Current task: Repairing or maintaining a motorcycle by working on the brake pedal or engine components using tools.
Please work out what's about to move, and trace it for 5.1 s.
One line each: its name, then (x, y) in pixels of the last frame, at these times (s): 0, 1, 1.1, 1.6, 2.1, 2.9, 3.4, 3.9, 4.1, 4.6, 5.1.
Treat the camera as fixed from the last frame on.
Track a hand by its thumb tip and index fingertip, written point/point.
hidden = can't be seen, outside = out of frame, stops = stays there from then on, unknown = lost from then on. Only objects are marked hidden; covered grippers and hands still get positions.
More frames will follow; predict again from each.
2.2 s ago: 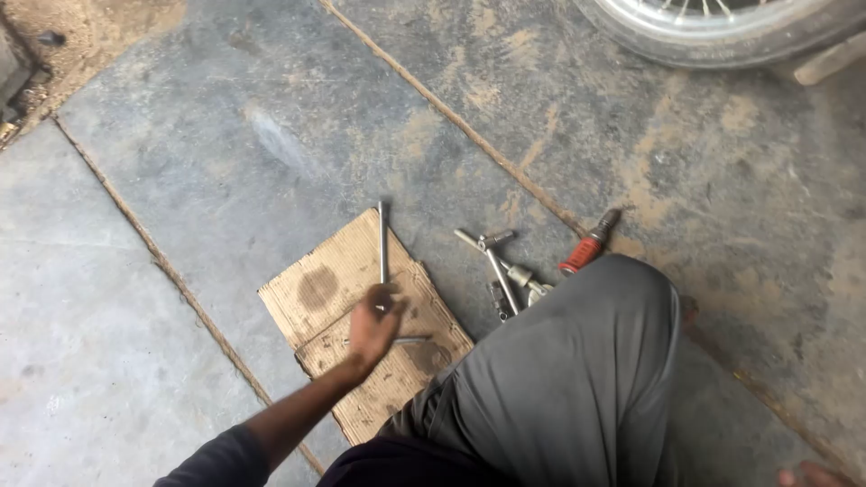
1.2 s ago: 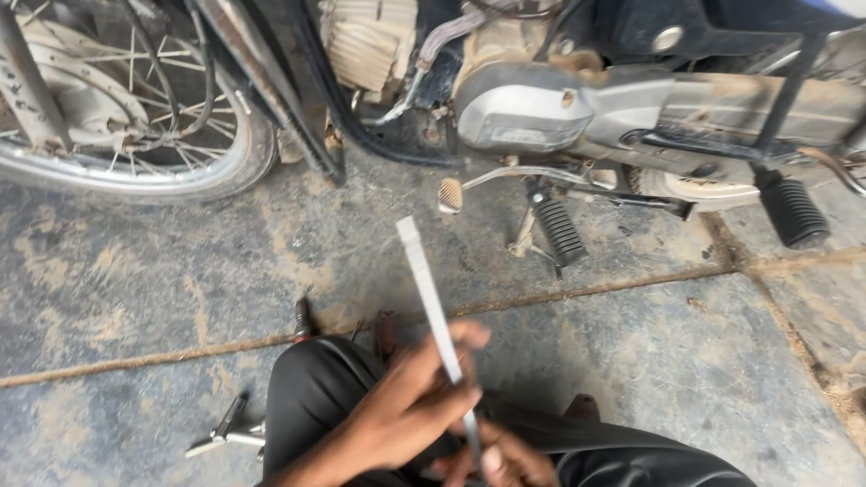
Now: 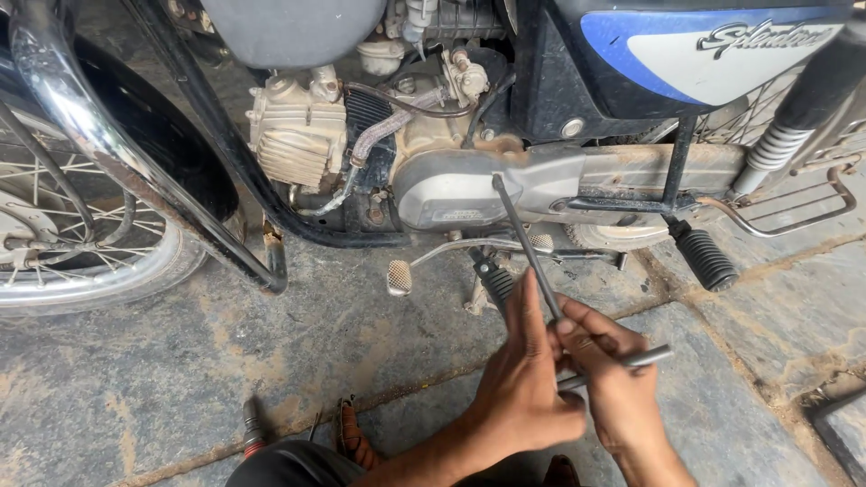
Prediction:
left hand: (590, 407)/(522, 281) (539, 297)/(578, 316) (558, 306)/(572, 332) (566, 317)/(575, 318) (560, 317)/(576, 305) (538, 295)/(562, 302) (540, 299)/(562, 306) (538, 294)/(559, 303) (550, 303)/(575, 311) (566, 326)/(594, 334) (564, 319)/(585, 307)
right hand: (565, 327)/(558, 296) (530, 403)/(532, 394) (544, 440)/(556, 436) (582, 427)/(576, 418) (545, 478)/(547, 461) (568, 434)/(597, 426) (595, 410)/(628, 410) (597, 403)/(620, 388) (621, 394)/(607, 389) (581, 393)/(585, 374) (584, 410)/(587, 408)

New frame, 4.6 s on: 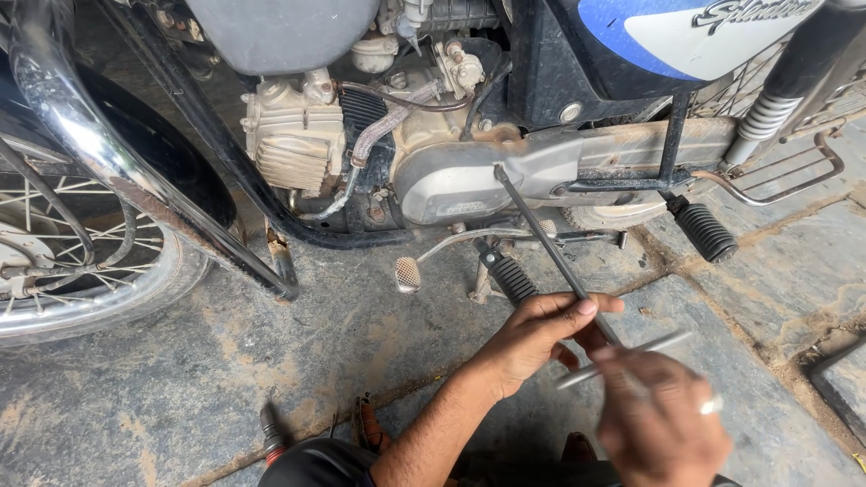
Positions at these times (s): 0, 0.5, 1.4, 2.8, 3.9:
metal T-handle socket wrench: (564, 271) (563, 270) (554, 271) (571, 288) (583, 284)
left hand: (589, 306)/(616, 312) (586, 299)/(605, 285) (568, 286)/(585, 273) (577, 307)/(602, 296) (611, 347)/(585, 275)
right hand: (608, 371)/(612, 352) (608, 386)/(612, 385) (590, 407)/(586, 385) (614, 343)/(606, 325) (641, 313)/(613, 314)

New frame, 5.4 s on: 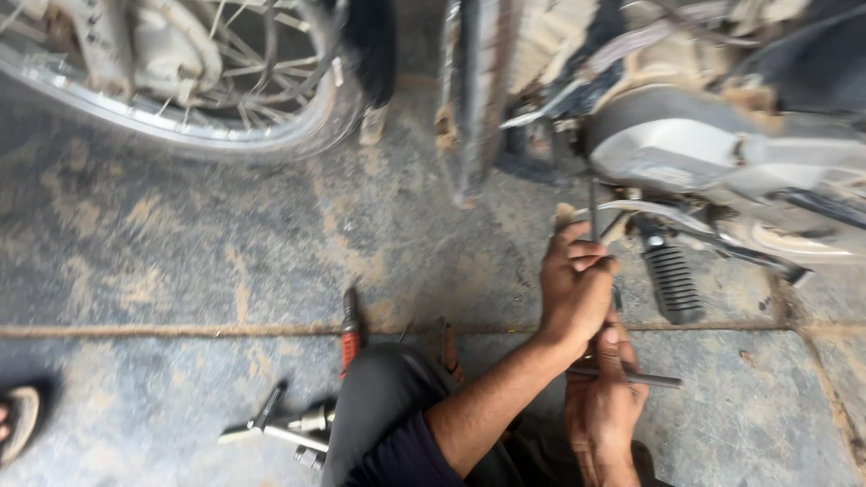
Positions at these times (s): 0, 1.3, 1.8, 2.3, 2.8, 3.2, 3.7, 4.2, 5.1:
left hand: (612, 267)/(592, 229) (592, 308)/(587, 348) (612, 282)/(612, 312) (629, 308)/(629, 289) (619, 298)/(627, 283) (615, 295)/(626, 282) (609, 283)/(622, 265) (615, 287)/(623, 264) (608, 274)/(618, 252)
right hand: (614, 333)/(601, 310) (582, 326)/(583, 290) (601, 378)/(610, 372) (646, 386)/(578, 376) (600, 410)/(594, 397) (589, 419)/(605, 410) (602, 416)/(626, 393) (605, 439)/(645, 421) (619, 416)/(628, 397)

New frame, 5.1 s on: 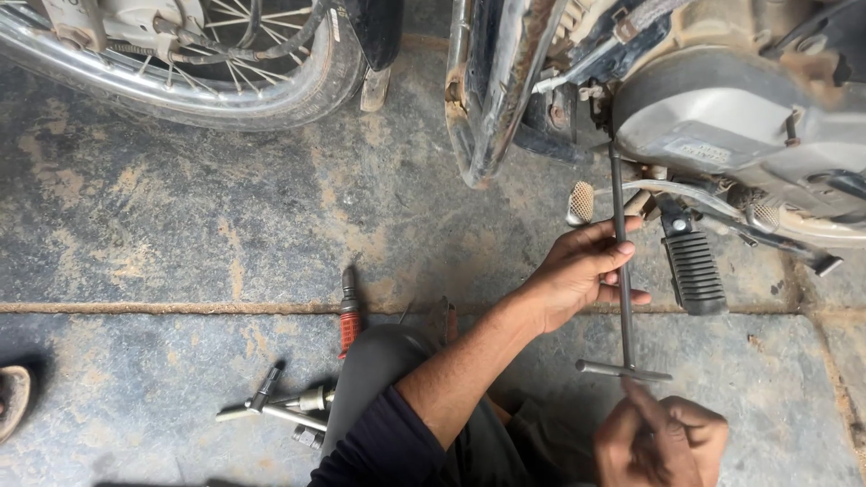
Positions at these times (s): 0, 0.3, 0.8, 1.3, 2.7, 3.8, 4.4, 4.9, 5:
metal T-handle socket wrench: (622, 264) (641, 278) (775, 357) (720, 297) (745, 294) (746, 299) (745, 299) (754, 301) (757, 300)
left hand: (632, 252)/(643, 227) (652, 270)/(664, 247) (689, 359)/(686, 309) (665, 349)/(667, 313) (614, 273)/(621, 194) (632, 278)/(612, 185) (634, 278)/(614, 181) (637, 278)/(615, 179) (635, 279)/(599, 180)
right hand: (632, 399)/(643, 381) (664, 394)/(617, 364) (776, 422)/(757, 398) (741, 358)/(726, 340) (737, 345)/(746, 299) (732, 383)/(756, 369) (739, 394)/(751, 405) (731, 398)/(756, 402) (733, 393)/(775, 400)

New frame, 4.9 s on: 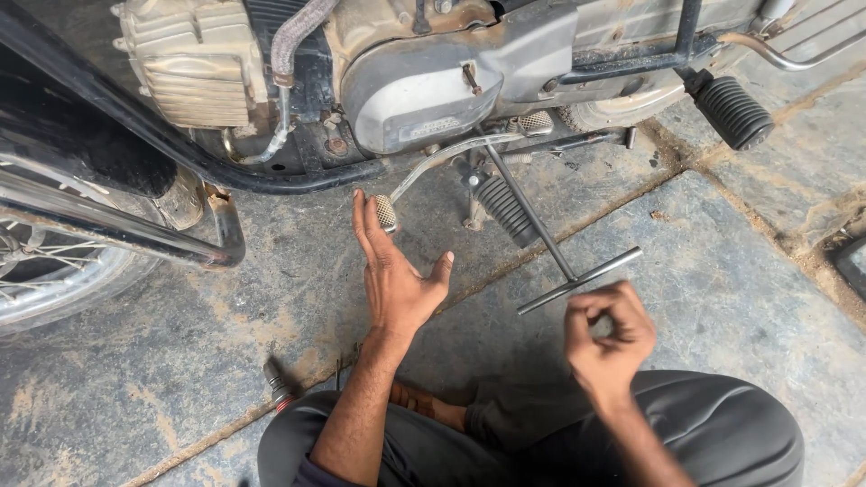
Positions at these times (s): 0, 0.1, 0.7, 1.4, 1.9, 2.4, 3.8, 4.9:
metal T-handle socket wrench: (532, 219) (534, 217) (527, 221) (515, 222) (517, 223) (512, 224) (544, 221) (462, 258)
left hand: (448, 252)/(364, 194) (449, 253)/(366, 198) (450, 253)/(367, 198) (449, 254)/(364, 198) (452, 256)/(368, 196) (453, 257)/(368, 200) (423, 253)/(373, 205) (433, 240)/(363, 196)
right hand: (567, 305)/(573, 301) (562, 301)/(588, 289) (559, 297)/(554, 284) (543, 319)/(559, 308) (548, 308)/(554, 299) (551, 318)/(553, 306) (578, 285)/(588, 290) (479, 301)/(481, 291)

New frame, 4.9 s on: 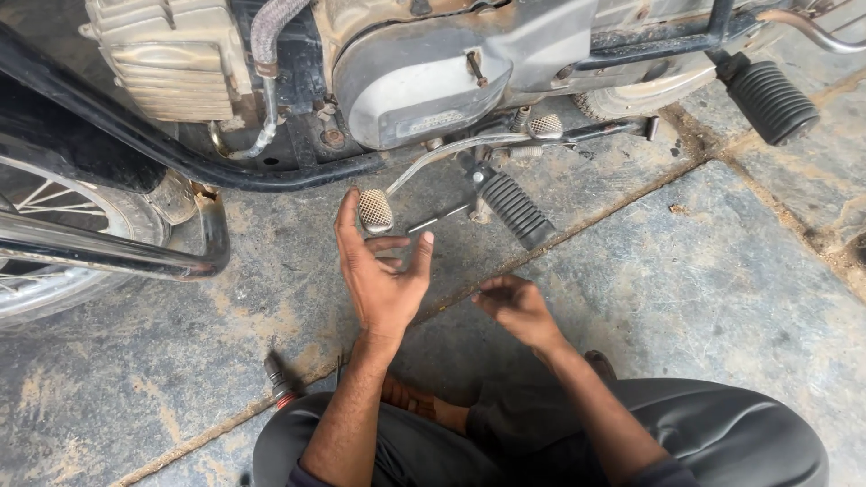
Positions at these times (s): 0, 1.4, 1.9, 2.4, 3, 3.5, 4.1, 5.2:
metal T-handle socket wrench: (463, 254) hidden (475, 278) (492, 266) (413, 264) (492, 317) (517, 268) (532, 211)

